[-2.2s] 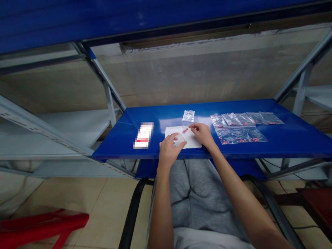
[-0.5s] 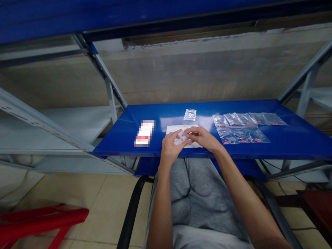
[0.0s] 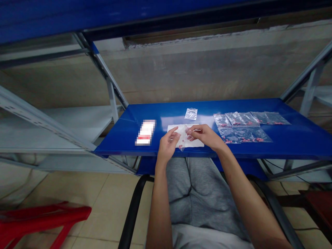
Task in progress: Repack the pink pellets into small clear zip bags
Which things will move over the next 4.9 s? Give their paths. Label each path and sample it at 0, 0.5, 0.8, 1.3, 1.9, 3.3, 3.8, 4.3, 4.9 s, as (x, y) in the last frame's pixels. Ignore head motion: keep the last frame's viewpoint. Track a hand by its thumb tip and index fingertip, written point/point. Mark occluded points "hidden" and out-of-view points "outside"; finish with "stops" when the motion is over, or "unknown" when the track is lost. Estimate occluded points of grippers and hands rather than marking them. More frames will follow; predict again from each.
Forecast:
left hand: (181, 135)/(179, 128) (176, 136)/(176, 130) (185, 139)/(181, 127) (186, 141)/(181, 130) (184, 142)/(179, 131) (191, 143)/(185, 132) (188, 143)/(184, 133) (191, 144)/(186, 132) (190, 141)/(188, 129)
right hand: (187, 133)/(187, 136) (188, 131)/(188, 134) (185, 132)/(186, 136) (186, 131)/(186, 135) (192, 128)/(188, 129) (192, 130)/(189, 128) (190, 129)/(188, 129) (188, 136)/(186, 138) (187, 139)/(188, 132)

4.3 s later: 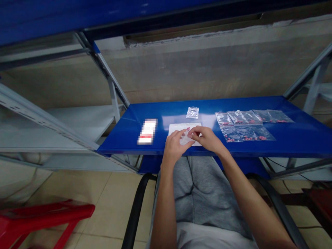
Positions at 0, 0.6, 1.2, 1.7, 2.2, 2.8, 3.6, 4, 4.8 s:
small clear zip bag: (186, 138) (187, 137) (195, 138) (196, 144) (199, 141) (196, 144) (195, 144) (197, 142) (199, 141)
left hand: (193, 142)/(188, 130) (192, 140)/(189, 128) (199, 140)/(195, 127) (195, 134)/(193, 135) (194, 135)/(192, 132) (196, 132)/(192, 133) (196, 132)/(191, 129) (197, 133)/(192, 130) (193, 132)/(191, 135)
right hand: (190, 135)/(188, 136) (189, 137)/(190, 131) (200, 139)/(197, 131) (202, 142)/(202, 140) (206, 135)/(205, 133) (197, 143)/(197, 135) (196, 143)/(196, 139) (199, 141)/(199, 140) (202, 134)/(201, 138)

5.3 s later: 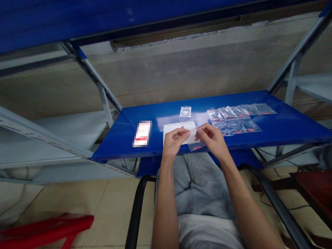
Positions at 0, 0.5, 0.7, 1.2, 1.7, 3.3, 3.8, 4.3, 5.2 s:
small clear zip bag: (194, 140) (195, 140) (194, 138) (195, 140) (201, 139) (263, 116) (268, 117) (266, 118) (260, 122)
left hand: (191, 133)/(189, 132) (188, 132)/(187, 132) (188, 132)/(187, 132) (193, 133)/(192, 135) (196, 133)/(197, 134) (249, 111)/(248, 111) (252, 114)/(255, 112) (253, 112)/(256, 109) (179, 115)/(180, 110)
right hand: (197, 129)/(198, 135) (197, 130)/(197, 132) (195, 132)/(195, 134) (196, 133)/(196, 136) (198, 133)/(198, 136) (261, 121)/(264, 121) (267, 121)/(270, 122) (269, 120)/(272, 122) (189, 110)/(187, 108)

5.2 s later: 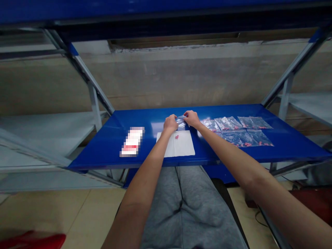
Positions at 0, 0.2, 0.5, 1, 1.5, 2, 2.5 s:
small clear zip bag: (181, 122) (183, 115) (180, 128) (173, 147) (172, 148) (173, 145) (175, 145)
left hand: (176, 124)/(177, 118) (184, 124)/(182, 109) (183, 136)/(180, 117) (179, 151)/(174, 135) (175, 154)/(170, 139) (177, 150)/(173, 138) (180, 150)/(174, 137)
right hand: (186, 119)/(184, 116) (185, 117)/(186, 115) (180, 132)/(183, 133) (176, 148)/(177, 153) (182, 143)/(178, 143) (181, 136)/(177, 135) (182, 133)/(179, 134)

